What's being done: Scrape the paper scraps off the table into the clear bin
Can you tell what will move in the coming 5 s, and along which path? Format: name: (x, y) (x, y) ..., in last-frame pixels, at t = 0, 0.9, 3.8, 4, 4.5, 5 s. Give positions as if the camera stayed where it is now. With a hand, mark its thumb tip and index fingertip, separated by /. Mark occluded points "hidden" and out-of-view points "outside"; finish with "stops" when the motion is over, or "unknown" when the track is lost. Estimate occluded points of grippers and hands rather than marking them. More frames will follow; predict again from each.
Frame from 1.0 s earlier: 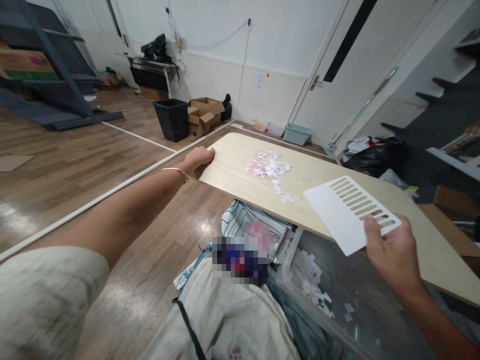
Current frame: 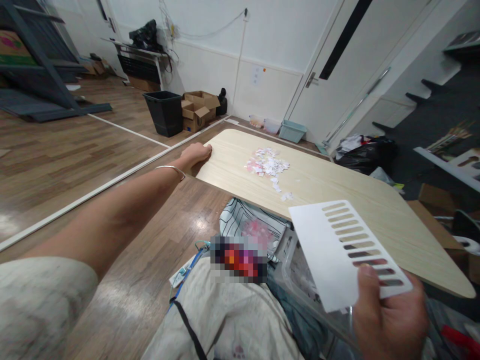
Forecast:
white slotted plastic scraper: (345, 252) (335, 235) (342, 197) (343, 195) (334, 190) (331, 187)
right hand: (355, 258)/(369, 266) (341, 234)/(358, 244) (355, 204)/(364, 199) (364, 203)/(356, 198) (362, 200)/(347, 199) (349, 187)/(347, 197)

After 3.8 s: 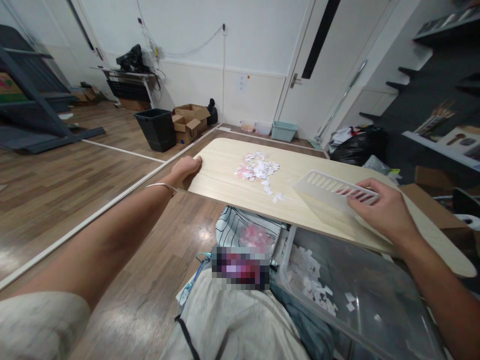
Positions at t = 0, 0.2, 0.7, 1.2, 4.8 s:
white slotted plastic scraper: (331, 193) (332, 190) (323, 186) (320, 184) (329, 176)
right hand: (344, 198)/(352, 192) (353, 195)/(345, 191) (351, 193)/(337, 194) (337, 182)/(337, 191) (333, 173)/(326, 166)

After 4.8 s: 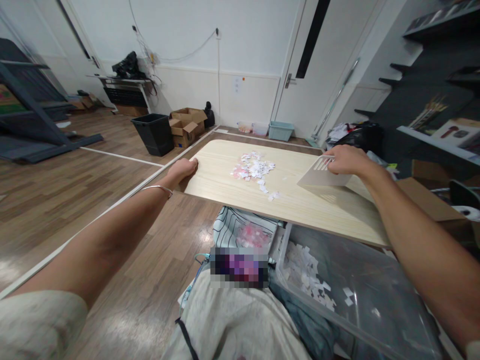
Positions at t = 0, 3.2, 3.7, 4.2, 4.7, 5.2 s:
white slotted plastic scraper: (324, 173) (322, 177) (308, 177) (298, 189) (305, 203) (304, 197)
small bunch of white paper scraps: (272, 196) (272, 196) (272, 196) (273, 196) (274, 206) (275, 207)
right hand: (327, 170)/(320, 164) (327, 178)/(321, 174) (317, 179)/(311, 179) (314, 196)/(297, 194) (324, 210)/(300, 206) (313, 204)/(297, 199)

